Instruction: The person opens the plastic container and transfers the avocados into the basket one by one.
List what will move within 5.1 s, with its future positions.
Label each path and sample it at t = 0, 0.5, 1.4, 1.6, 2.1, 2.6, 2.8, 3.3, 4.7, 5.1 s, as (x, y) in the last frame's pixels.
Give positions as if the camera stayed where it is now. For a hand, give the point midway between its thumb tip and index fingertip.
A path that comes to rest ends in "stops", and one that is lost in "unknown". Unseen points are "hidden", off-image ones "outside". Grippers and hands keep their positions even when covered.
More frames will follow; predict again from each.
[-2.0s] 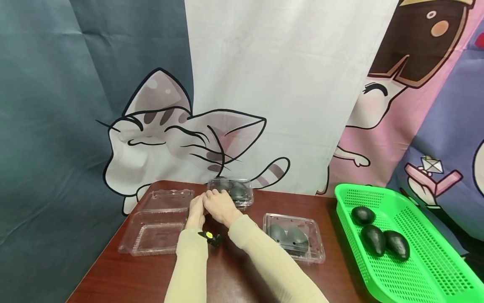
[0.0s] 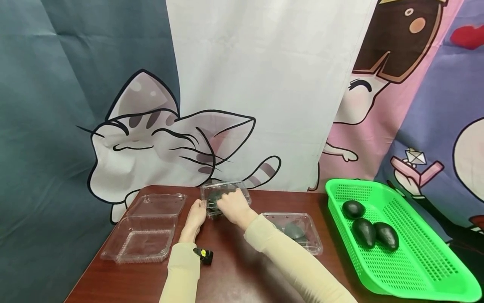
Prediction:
dark green avocado: (214, 201) (214, 201) (214, 201) (214, 201) (214, 201) (214, 201) (214, 201) (212, 214) (209, 202) (221, 192)
left hand: (202, 205) (200, 205) (199, 212) stops
right hand: (222, 209) (223, 191) (222, 163) (223, 162) (223, 162) (219, 175) (214, 185) (211, 205) (207, 201) (218, 189)

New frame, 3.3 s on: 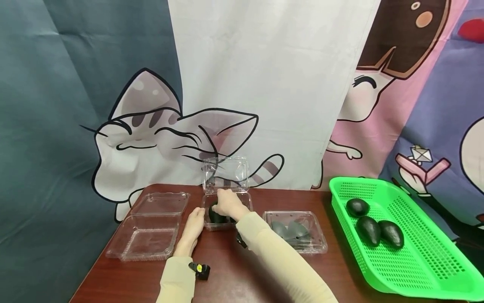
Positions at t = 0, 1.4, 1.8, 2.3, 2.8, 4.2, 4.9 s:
dark green avocado: (216, 213) (213, 200) (225, 188) (258, 171) (308, 166) (380, 196) (376, 208)
right hand: (214, 203) (210, 200) (221, 188) (254, 172) (304, 166) (378, 197) (377, 208)

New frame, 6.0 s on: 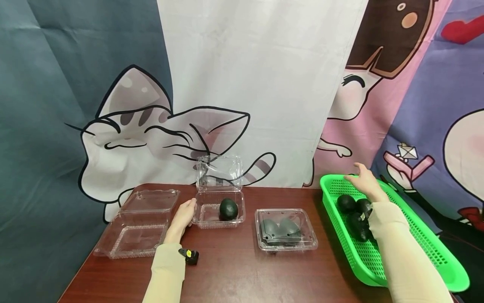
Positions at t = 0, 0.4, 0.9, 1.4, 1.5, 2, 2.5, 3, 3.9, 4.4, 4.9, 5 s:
dark green avocado: (228, 210) (228, 210) (228, 210) (228, 210) (228, 210) (227, 211) (220, 209) (211, 208) (210, 206) (208, 199) (215, 187) (220, 184)
right hand: (351, 169) (323, 157) (269, 174) (232, 191) (228, 192) (221, 201) (213, 211) (207, 210) (206, 208) (204, 200) (212, 189) (216, 186)

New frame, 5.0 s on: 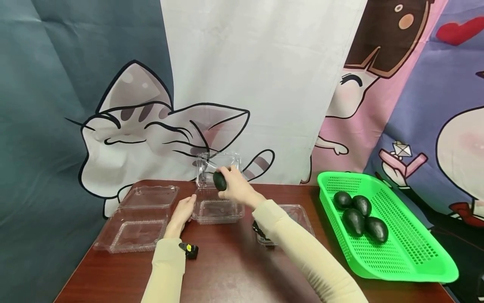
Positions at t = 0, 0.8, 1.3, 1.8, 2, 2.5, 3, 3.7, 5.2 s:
dark green avocado: (220, 180) (281, 157) (313, 155) (337, 163) (351, 171) (362, 187) (376, 193) hidden hidden
right hand: (216, 183) (277, 158) (310, 156) (335, 164) (348, 172) (359, 188) (376, 194) unknown

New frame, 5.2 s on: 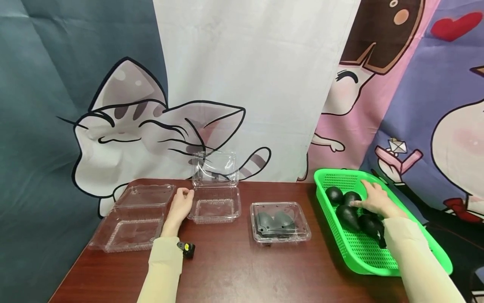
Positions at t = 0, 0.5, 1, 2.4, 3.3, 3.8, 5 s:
left hand: (189, 192) (200, 187) (230, 206) (253, 229) (253, 230) (254, 228) (253, 238)
right hand: (357, 192) (328, 195) (288, 215) (257, 241) (259, 239) stops

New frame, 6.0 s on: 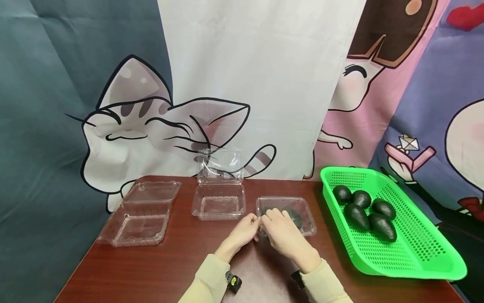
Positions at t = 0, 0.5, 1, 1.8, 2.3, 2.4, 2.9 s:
right hand: (264, 229) (283, 232) (292, 206) (287, 187) (280, 172) (279, 169) (277, 166)

